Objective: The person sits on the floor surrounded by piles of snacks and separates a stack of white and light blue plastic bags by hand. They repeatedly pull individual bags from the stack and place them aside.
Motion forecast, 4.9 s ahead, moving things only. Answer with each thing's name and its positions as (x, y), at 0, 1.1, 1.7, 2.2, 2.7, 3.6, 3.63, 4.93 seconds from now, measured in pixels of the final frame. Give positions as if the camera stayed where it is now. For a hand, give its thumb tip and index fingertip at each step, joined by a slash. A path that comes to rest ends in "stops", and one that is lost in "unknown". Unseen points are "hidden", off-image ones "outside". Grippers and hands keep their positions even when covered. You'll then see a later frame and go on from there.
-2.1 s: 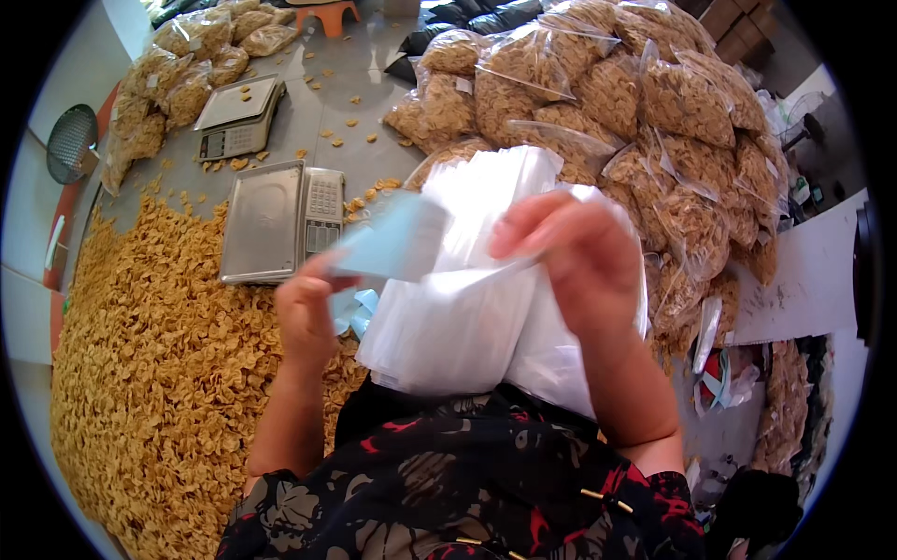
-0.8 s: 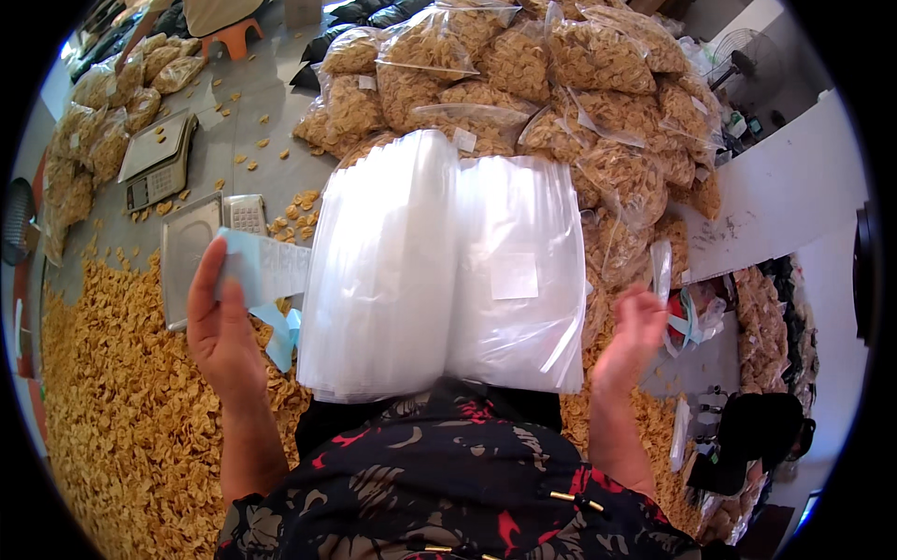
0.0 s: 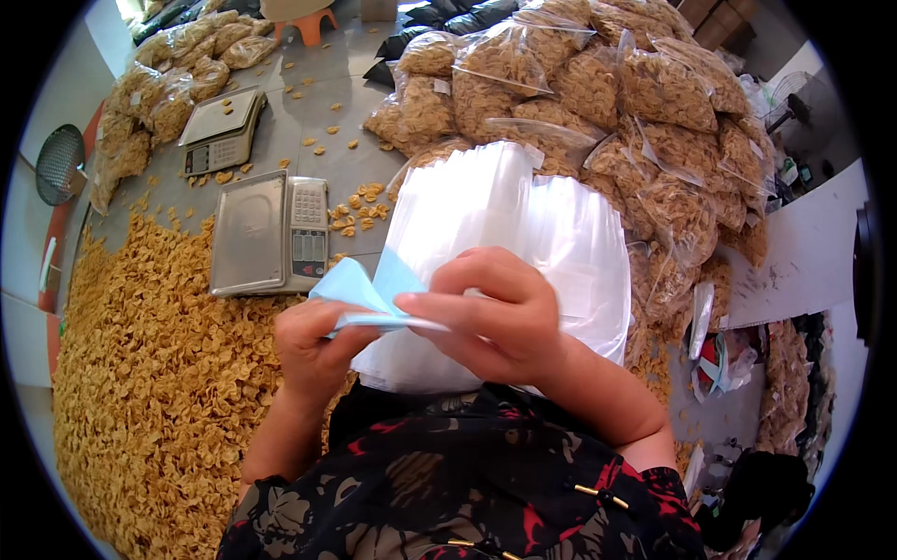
light blue label backing strip: (362, 291) (301, 243) (352, 241) (361, 299) (253, 234) (347, 273) (343, 272) (360, 281)
clear plastic bag: (455, 238) (462, 276) (577, 298) (577, 298) (577, 298) hidden hidden hidden
clear plastic bag: hidden hidden (456, 272) (456, 272) (456, 272) (526, 280) (550, 286) (580, 290)
left hand: (371, 320)/(368, 308) (289, 262)/(272, 206) (359, 285)/(347, 216) (374, 325)/(378, 317) (194, 269)/(178, 207) (337, 264)/(327, 224) (327, 266)/(318, 225) (280, 320)/(329, 283)
right hand: (434, 320)/(421, 297) (491, 294)/(494, 288) (619, 292)/(633, 254) (395, 326)/(369, 296) (545, 238)/(532, 216) (558, 304)/(553, 302) (575, 315)/(570, 313) (531, 306)/(531, 275)

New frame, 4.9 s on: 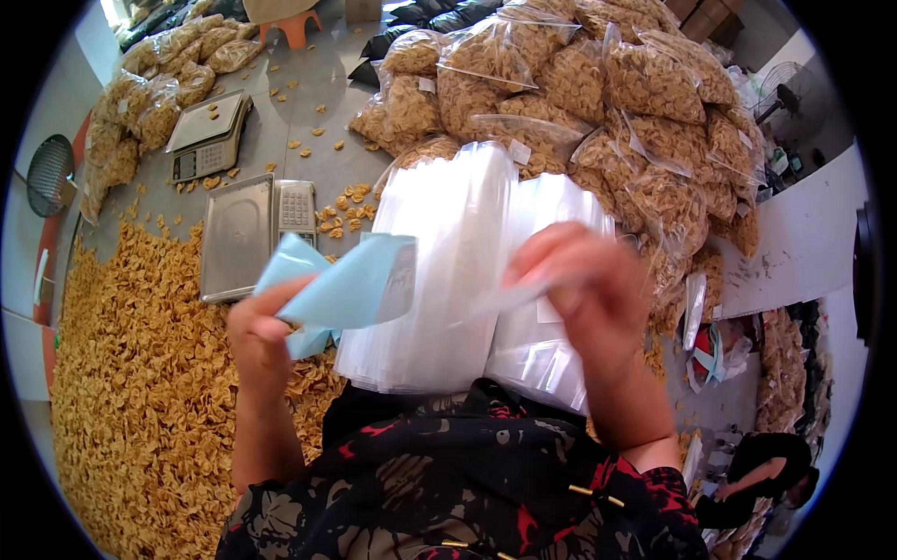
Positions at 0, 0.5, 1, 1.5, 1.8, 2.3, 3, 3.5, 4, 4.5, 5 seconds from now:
light blue label backing strip: (343, 283) (321, 261) (346, 260) (297, 333) (292, 332) (298, 256) (308, 265) (326, 285) (353, 301) (335, 293) (270, 263)
clear plastic bag: (437, 266) (437, 266) (449, 262) (450, 267) (444, 257) (546, 274) stops
left hand: (264, 325)/(313, 286) (404, 276)/(382, 258) (394, 269)/(398, 276) (375, 266)/(384, 260) (373, 265)/(379, 256) (277, 245)/(275, 224) (301, 289)/(285, 244) (342, 321)/(343, 282) (369, 352)/(367, 344) (291, 314)/(315, 270) (234, 251)/(207, 217)
right hand: (515, 305)/(514, 274) (491, 268)/(494, 253) (484, 279)/(493, 272) (535, 307)/(538, 295) (411, 288)/(428, 282) (650, 289)/(653, 275) (373, 339)/(373, 314) (367, 310)/(358, 277) (397, 322)/(391, 304) (543, 288)/(540, 271) (468, 278)/(498, 211)

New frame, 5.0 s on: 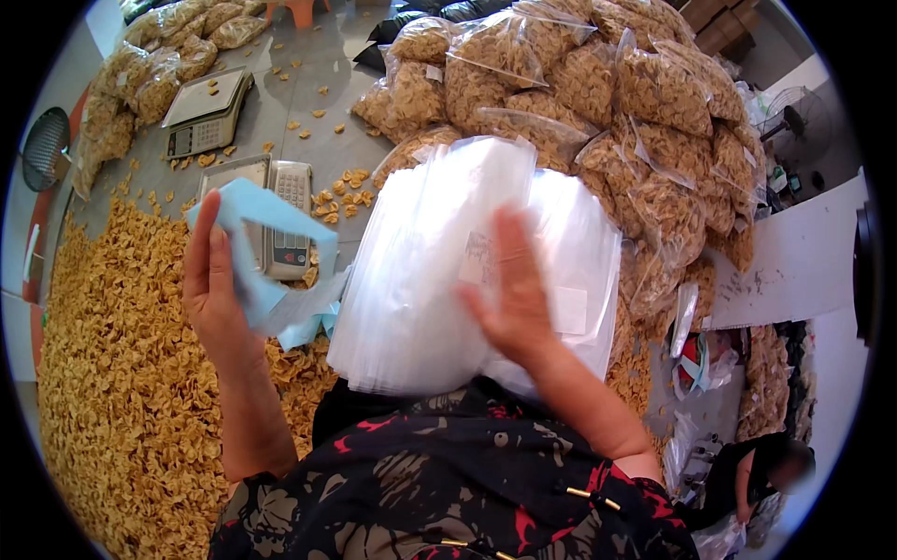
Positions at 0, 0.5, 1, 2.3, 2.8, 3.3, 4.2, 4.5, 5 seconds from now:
light blue label backing strip: (266, 252) (308, 251) (366, 321) (301, 263) (319, 236) (326, 256) (350, 288) (360, 290) (324, 280)
clear plastic bag: (432, 266) (536, 276) (578, 281) (578, 281) (578, 281) hidden hidden hidden hidden
clear plastic bag: hidden (426, 276) (426, 276) (426, 276) (442, 272) (574, 284) stops
left hand: (229, 238)/(201, 200) (303, 268)/(291, 219) (346, 295)/(367, 267) (288, 270)/(274, 234) (364, 279)/(367, 253) (352, 286)/(359, 258) (380, 336)/(384, 317) (384, 345)/(387, 330) (297, 291)/(307, 278)
right hand: (472, 277)/(508, 210) (560, 317)/(559, 315) (418, 363)/(400, 273) (445, 296)/(458, 231) (480, 308)/(472, 307) (644, 325)/(645, 315) (405, 325)/(396, 301) (404, 322)/(397, 307) (502, 259)/(494, 251)

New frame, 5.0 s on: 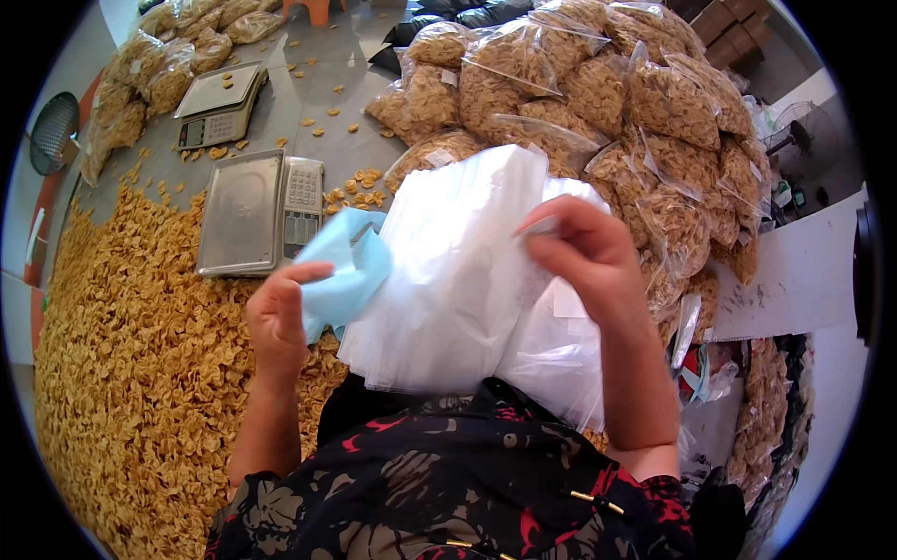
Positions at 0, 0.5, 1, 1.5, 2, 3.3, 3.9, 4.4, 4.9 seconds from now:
light blue label backing strip: (343, 273) (317, 264) (374, 260) (361, 238) (383, 276) (341, 248) (373, 272) (340, 257) (366, 289)
clear plastic bag: (448, 269) (448, 269) (481, 264) (587, 280) (587, 280) (587, 280) hidden hidden hidden
clear plastic bag: hidden hidden hidden (469, 257) (469, 257) (459, 262) (593, 299) (600, 290) (600, 290)
left hand: (317, 283)/(325, 271) (286, 259)/(272, 226) (440, 310)/(427, 264) (353, 265)/(354, 218) (394, 339)/(402, 325) (358, 265)/(354, 231) (418, 302)/(411, 263) (348, 269)/(355, 244) (387, 327)/(397, 287)
right hand: (525, 259)/(517, 251) (451, 293)/(467, 240) (510, 311)/(508, 308) (543, 338)/(566, 286) (423, 323)/(412, 294) (450, 302)/(456, 291) (603, 357)/(600, 351) (636, 345)/(643, 341) (416, 327)/(406, 298)

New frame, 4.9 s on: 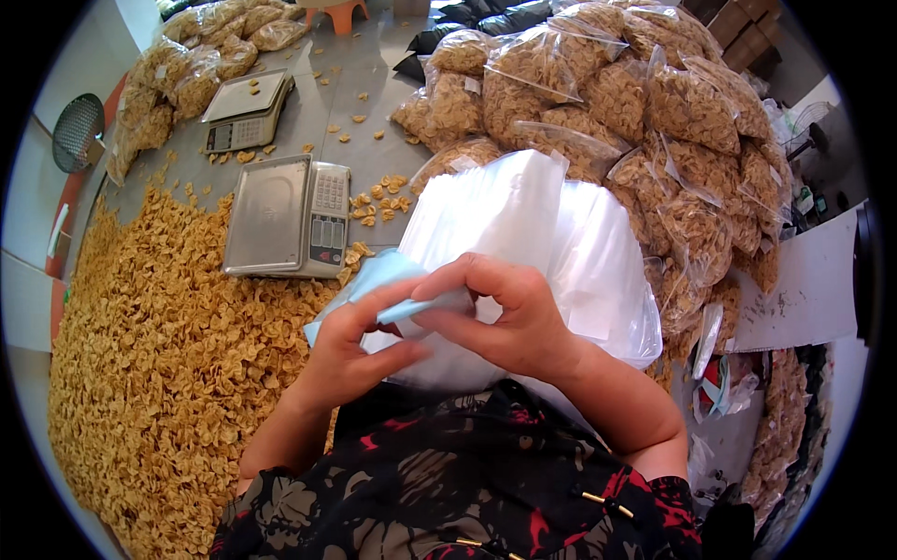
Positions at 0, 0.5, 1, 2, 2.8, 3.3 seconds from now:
light blue label backing strip: (385, 287) (395, 276) (340, 268) (378, 278) (370, 284) (377, 294)
clear plastic bag: (479, 245) (479, 245) (479, 245) (590, 285) (597, 280) (597, 280)
clear plastic bag: hidden hidden hidden (469, 262) (601, 290) (601, 290)
left hand: (404, 324)/(416, 287) (349, 295)/(367, 290) (322, 261)/(318, 234) (426, 295)/(416, 253) (377, 338)/(342, 231) (381, 328)/(372, 269)
right hand: (432, 324)/(423, 295) (500, 278)/(492, 262) (481, 292)/(484, 227) (602, 339)/(600, 337) (407, 298)/(402, 270) (417, 321)/(399, 295)

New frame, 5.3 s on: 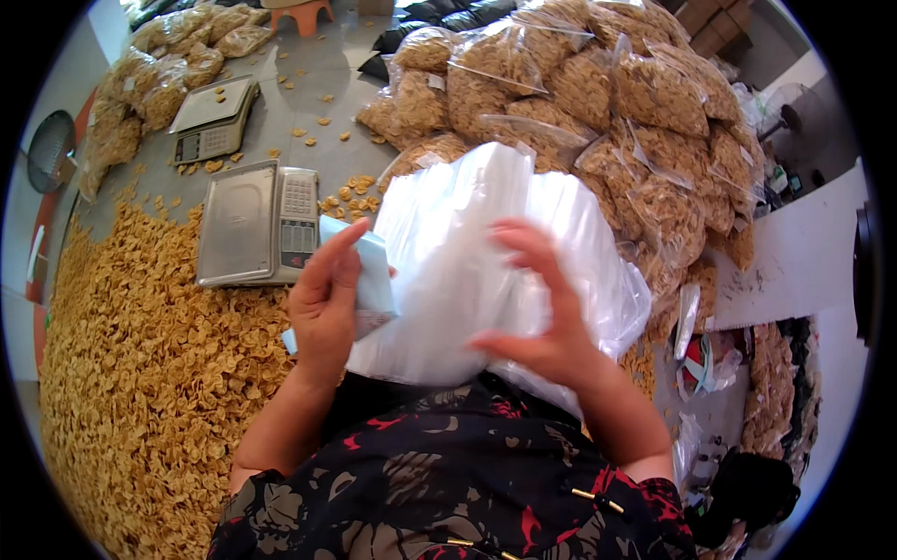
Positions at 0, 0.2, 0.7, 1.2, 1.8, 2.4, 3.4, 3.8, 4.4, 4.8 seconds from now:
light blue label backing strip: (362, 273) (358, 274) (348, 287) (343, 297) (278, 283) (310, 270) (333, 278) (322, 263) (323, 293) (342, 293)
clear plastic bag: (442, 266) (442, 266) (442, 266) (442, 266) (442, 266) (421, 270) (449, 269) (579, 289) (563, 269) (563, 269)
left hand: (354, 263)/(365, 230) (345, 266)/(347, 225) (381, 340)/(385, 323) (389, 359)/(380, 338) (283, 284)/(238, 227) (336, 308)/(327, 268) (401, 308)/(405, 310) (333, 277)/(339, 272) (319, 318)/(305, 261) (360, 349)/(353, 342)
right hand: (480, 319)/(500, 248) (381, 339)/(363, 294) (409, 336)/(400, 327) (415, 343)/(401, 328) (483, 246)/(483, 205) (457, 292)/(465, 282) (503, 330)/(500, 331) (629, 376)/(621, 365) (363, 332)/(339, 290) (381, 328)/(367, 311)

